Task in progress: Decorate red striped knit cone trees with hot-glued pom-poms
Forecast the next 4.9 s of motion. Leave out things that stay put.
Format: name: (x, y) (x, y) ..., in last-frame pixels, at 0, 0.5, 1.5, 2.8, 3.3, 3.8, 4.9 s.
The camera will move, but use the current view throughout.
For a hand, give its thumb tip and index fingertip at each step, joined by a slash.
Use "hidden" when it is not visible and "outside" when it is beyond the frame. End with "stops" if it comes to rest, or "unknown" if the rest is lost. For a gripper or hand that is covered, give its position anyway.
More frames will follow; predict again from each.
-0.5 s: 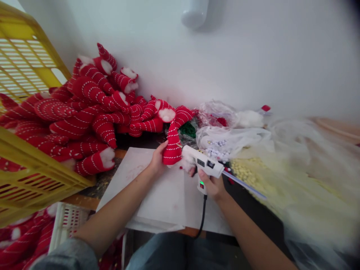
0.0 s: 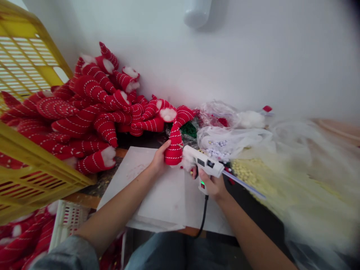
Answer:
red striped knit cone tree: (174, 147) (174, 146) (177, 151) (176, 150) (124, 116) (174, 117) (190, 151)
white hot glue gun: (205, 164) (207, 163) hidden (214, 161) (160, 163) hidden (142, 161)
left hand: (171, 141)/(176, 141) (170, 140)/(176, 141) (174, 144)/(181, 145) (172, 142)/(178, 143) (114, 111)/(127, 101) (166, 110)/(174, 110) (188, 143)/(193, 145)

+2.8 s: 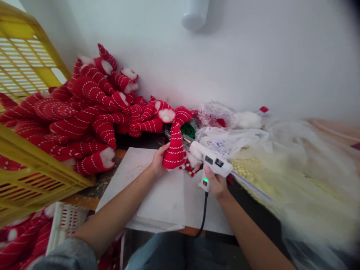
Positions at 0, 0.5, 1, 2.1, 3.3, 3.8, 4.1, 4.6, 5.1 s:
red striped knit cone tree: (175, 151) (123, 117) (172, 118) (189, 152) (181, 143) (186, 147) (190, 152) (197, 159) (197, 160)
white hot glue gun: (212, 160) (159, 164) hidden (141, 161) stops
white pom-pom: hidden hidden hidden (202, 153) (185, 139) (192, 146) (198, 155) (205, 164) (205, 165)
left hand: (171, 143)/(177, 143) (112, 112)/(126, 102) (164, 111)/(173, 111) (187, 143)/(191, 145) (177, 136)/(180, 136) (182, 140)/(187, 141) (190, 144)/(191, 145) (200, 150)/(198, 149) (201, 152)/(199, 151)
right hand: (205, 165)/(196, 167) (158, 173)/(163, 164) unknown

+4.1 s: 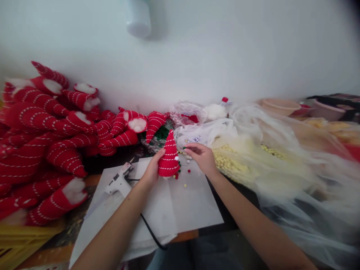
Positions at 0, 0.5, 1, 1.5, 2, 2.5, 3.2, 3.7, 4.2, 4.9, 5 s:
red striped knit cone tree: (169, 158) (175, 163) (176, 164) (177, 166) (169, 159) (171, 160) (172, 161) (161, 154) (165, 154) (172, 159) (172, 159)
white pom-pom: (177, 158) (184, 165) (185, 167) (187, 169) (177, 159) (179, 161) (180, 161) (166, 149) (171, 153) hidden hidden
green pom-pom: (184, 148) (186, 147) (186, 147) (186, 147) (174, 139) (177, 140) (178, 141) (161, 133) (167, 135) (178, 141) (178, 142)
left hand: (166, 150)/(168, 151) (176, 154)/(176, 153) (177, 156)/(177, 154) (178, 158)/(179, 155) (166, 151)/(170, 153) (169, 151)/(172, 154) (171, 152)/(174, 154) (155, 145)/(161, 147) (160, 148)/(163, 149) (170, 152)/(171, 150) (170, 153)/(171, 151)
right hand: (183, 151)/(181, 148) (185, 149)/(187, 148) (187, 149)/(187, 147) (187, 149)/(185, 148) (184, 152)/(187, 146) (181, 156)/(187, 147) (180, 156)/(184, 150) (178, 177)/(169, 176) (174, 173)/(174, 170) (178, 157)/(178, 158) (178, 156)/(178, 158)

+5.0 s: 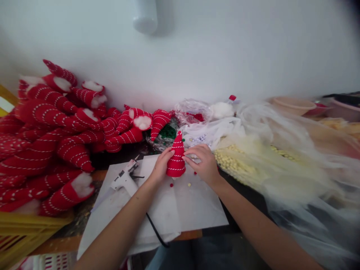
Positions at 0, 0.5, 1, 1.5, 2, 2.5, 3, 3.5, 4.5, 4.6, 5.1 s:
red striped knit cone tree: (177, 157) (178, 159) (160, 147) (170, 152) (171, 153) (171, 153) (169, 151) (160, 147) (170, 154) (172, 156) (179, 161)
white pom-pom: hidden hidden (166, 143) (178, 150) (180, 151) (179, 152) (176, 148) (166, 143) (179, 152) (181, 155) (189, 164)
green pom-pom: (183, 140) (186, 142) (179, 137) (172, 133) (173, 133) (173, 133) (169, 132) (158, 129) (174, 133) (177, 135) (189, 143)
red pom-pom: (195, 173) (195, 173) (196, 171) (180, 162) (180, 162) (179, 162) hidden hidden hidden hidden hidden
yellow pom-pom: (189, 184) (189, 184) (189, 184) (189, 184) (189, 184) (189, 184) (189, 184) (189, 174) (188, 151) stops
left hand: (175, 151)/(176, 149) (177, 151)/(177, 150) (156, 142)/(158, 142) (167, 145)/(169, 146) (168, 146)/(169, 147) (168, 147)/(169, 146) (164, 145)/(168, 145) (155, 143)/(158, 142) (168, 146)/(170, 146) (171, 147)/(172, 146) (180, 154)/(181, 151)
right hand: (183, 155)/(183, 156) (184, 154)/(183, 156) (197, 174)/(196, 176) (180, 160)/(183, 153) (181, 159)/(181, 159) (181, 159)/(181, 160) (190, 152)/(187, 152) (186, 194)/(179, 187) (187, 152)/(191, 146) (188, 151)/(194, 144) (190, 150)/(193, 147)

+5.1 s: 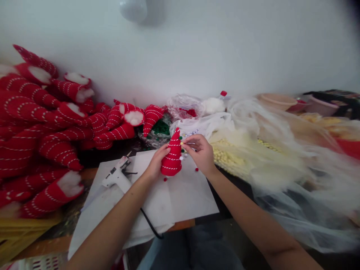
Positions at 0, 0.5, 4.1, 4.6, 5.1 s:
red striped knit cone tree: (172, 156) (173, 157) (156, 147) (158, 149) (163, 150)
white pom-pom: (182, 158) (182, 158) (160, 143) (162, 145) (171, 148)
green pom-pom: (181, 138) (181, 139) (152, 126) (155, 126) (164, 129)
yellow pom-pom: (182, 144) (180, 146) (154, 131) (156, 133) (165, 136)
left hand: (172, 148)/(174, 146) (172, 149)/(174, 147) (151, 141)/(155, 141) (152, 142)/(155, 142) (158, 142)/(160, 141)
right hand: (182, 144)/(185, 142) (182, 146)/(181, 146) (183, 154)/(183, 148) (189, 152)/(188, 153) (177, 150)/(177, 152)

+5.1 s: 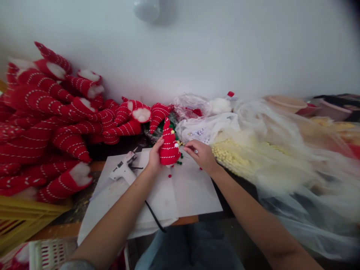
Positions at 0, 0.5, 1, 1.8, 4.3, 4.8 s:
red striped knit cone tree: (169, 146) (175, 148) (177, 150) (177, 149) hidden hidden
green pom-pom: (171, 126) (182, 132) (186, 135) (184, 134) hidden hidden
yellow pom-pom: (173, 132) (182, 136) (183, 137) (185, 139) hidden hidden
yellow pom-pom: (183, 147) (178, 154) (178, 155) (178, 153) hidden hidden
left hand: (165, 139)/(166, 137) (173, 143)/(173, 141) stops
right hand: (183, 147)/(183, 149) (178, 155)/(176, 156) (179, 153)/(178, 155) (179, 151)/(179, 153) (183, 157)/(183, 154) (184, 155)/(181, 155)

